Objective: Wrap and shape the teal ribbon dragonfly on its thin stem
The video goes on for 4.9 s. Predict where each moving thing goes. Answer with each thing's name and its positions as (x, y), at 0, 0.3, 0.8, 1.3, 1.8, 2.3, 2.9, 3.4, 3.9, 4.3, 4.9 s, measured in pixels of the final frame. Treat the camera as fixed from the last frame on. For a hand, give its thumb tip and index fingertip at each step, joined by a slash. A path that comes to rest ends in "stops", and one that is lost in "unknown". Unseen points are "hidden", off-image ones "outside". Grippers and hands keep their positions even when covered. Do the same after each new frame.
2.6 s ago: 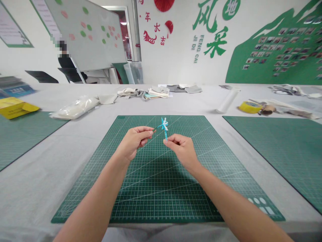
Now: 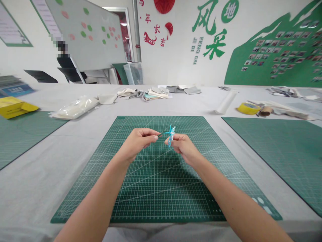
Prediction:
teal ribbon dragonfly on a thin stem: (171, 134) (163, 127) (165, 129) (169, 150) (175, 161) (175, 141) (163, 126) (167, 130) (170, 135) (172, 156) (177, 160)
left hand: (159, 138)/(160, 136) (154, 133)/(155, 131) (155, 135)/(156, 133) (160, 146)/(165, 147) (162, 154)/(167, 157) (162, 142)/(163, 141) (154, 132)/(155, 131) (157, 136)/(157, 135) (159, 140)/(160, 139) (162, 151)/(167, 153) (162, 155)/(168, 156)
right hand: (165, 141)/(167, 143) (164, 143)/(166, 148) (170, 140)/(166, 145) (172, 138)/(168, 140) (167, 139)/(167, 142) (165, 142)/(168, 144) (162, 143)/(163, 149) (172, 139)/(168, 141) (172, 142)/(166, 143) (171, 138)/(167, 141) (168, 139)/(169, 142)

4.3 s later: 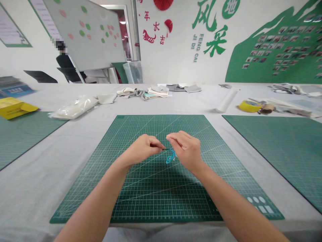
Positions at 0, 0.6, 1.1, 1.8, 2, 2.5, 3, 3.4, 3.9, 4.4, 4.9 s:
teal ribbon dragonfly on a thin stem: (171, 155) (176, 160) (175, 141) (162, 127) (163, 128) (168, 147) (171, 157) (173, 160) (176, 149) (167, 129) (162, 126)
left hand: (161, 150)/(166, 153) (161, 155)/(167, 156) (161, 143)/(165, 140) (152, 133)/(154, 130) (153, 134)/(155, 132) (158, 144)/(162, 144) (160, 152)/(167, 154) (160, 154)/(167, 157) (162, 147)/(164, 148) (156, 135)/(157, 133) (153, 133)/(154, 130)
right hand: (170, 137)/(166, 140) (167, 138)/(168, 141) (166, 141)/(169, 142) (165, 142)/(164, 147) (167, 142)/(164, 146) (171, 138)/(167, 139) (169, 137)/(166, 141) (167, 138)/(165, 141) (166, 139)/(167, 142) (166, 141)/(168, 143) (165, 142)/(163, 147)

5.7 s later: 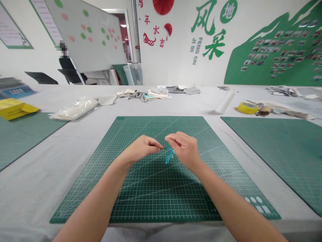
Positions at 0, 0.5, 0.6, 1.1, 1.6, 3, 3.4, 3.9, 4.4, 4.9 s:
teal ribbon dragonfly on a thin stem: (170, 155) (175, 159) (175, 156) (168, 131) (162, 127) (170, 154) (172, 159) (172, 140) (157, 121) (169, 128)
left hand: (159, 151)/(164, 151) (161, 155)/(165, 156) (162, 153)/(165, 154) (157, 137)/(158, 134) (153, 134)/(154, 131) (160, 149)/(165, 150) (160, 155)/(166, 156) (159, 141)/(162, 139) (148, 130)/(149, 126) (160, 137)/(163, 133)
right hand: (168, 139)/(165, 142) (165, 141)/(166, 144) (165, 141)/(166, 143) (164, 141)/(166, 143) (164, 143)/(163, 148) (169, 138)/(166, 139) (167, 138)/(166, 140) (166, 141)/(169, 143) (167, 140)/(167, 141) (163, 140)/(160, 132)

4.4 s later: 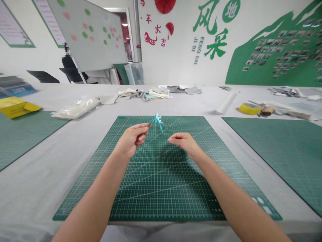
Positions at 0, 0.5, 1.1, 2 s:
teal ribbon dragonfly on a thin stem: (158, 120) (171, 128) (175, 132) (177, 130)
left hand: (149, 129)/(150, 126) (162, 136)/(164, 133) (167, 140)/(167, 138) (165, 143)/(169, 135)
right hand: (168, 140)/(169, 141) (165, 139)/(161, 131) (166, 136)/(167, 134) (169, 134)/(169, 134)

